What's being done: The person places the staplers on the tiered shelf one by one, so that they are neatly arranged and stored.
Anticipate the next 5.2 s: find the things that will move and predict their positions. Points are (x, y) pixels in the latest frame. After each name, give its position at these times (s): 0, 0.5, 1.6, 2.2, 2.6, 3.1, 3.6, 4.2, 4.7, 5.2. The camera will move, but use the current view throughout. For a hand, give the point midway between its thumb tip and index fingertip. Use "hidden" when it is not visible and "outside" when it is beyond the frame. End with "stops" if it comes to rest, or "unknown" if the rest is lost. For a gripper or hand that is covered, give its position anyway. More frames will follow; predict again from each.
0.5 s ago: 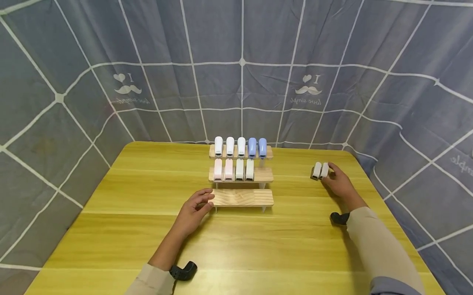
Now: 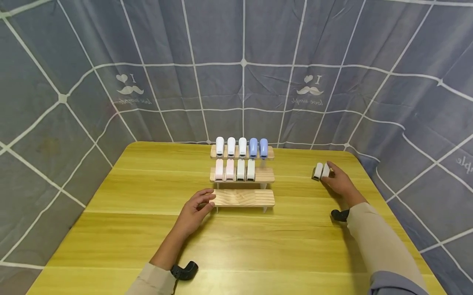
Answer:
pale green mini stapler: (325, 170) (326, 171) (302, 170) (269, 174) (264, 174) (261, 173) stops
right hand: (324, 169) (324, 170) (301, 168) (267, 173) (260, 174) (259, 172) (258, 173) (258, 173) (260, 172) (280, 176)

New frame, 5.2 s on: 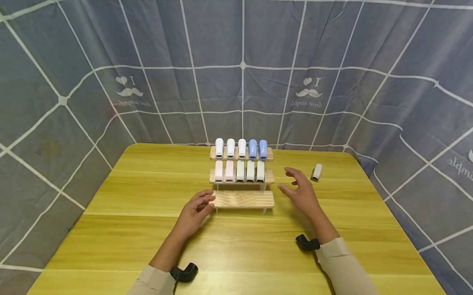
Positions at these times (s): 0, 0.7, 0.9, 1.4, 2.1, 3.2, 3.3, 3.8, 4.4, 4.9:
pale green mini stapler: (316, 172) (316, 172) (316, 172) (317, 171) (315, 173) (314, 175) (314, 175) (314, 175) (313, 173) (301, 172)
right hand: (279, 177) (318, 169) (317, 168) (313, 170) (311, 172) (312, 174) (312, 174) (313, 173) (311, 172) (299, 171)

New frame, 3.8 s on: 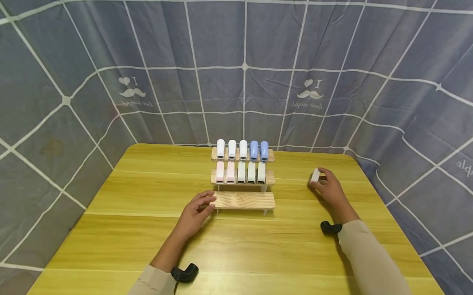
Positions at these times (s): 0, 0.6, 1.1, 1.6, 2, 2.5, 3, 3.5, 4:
pale green mini stapler: (315, 176) (314, 174) (302, 173) (283, 174) (273, 174) stops
right hand: (314, 175) (312, 174) (300, 172) (281, 173) (271, 174) (268, 175) stops

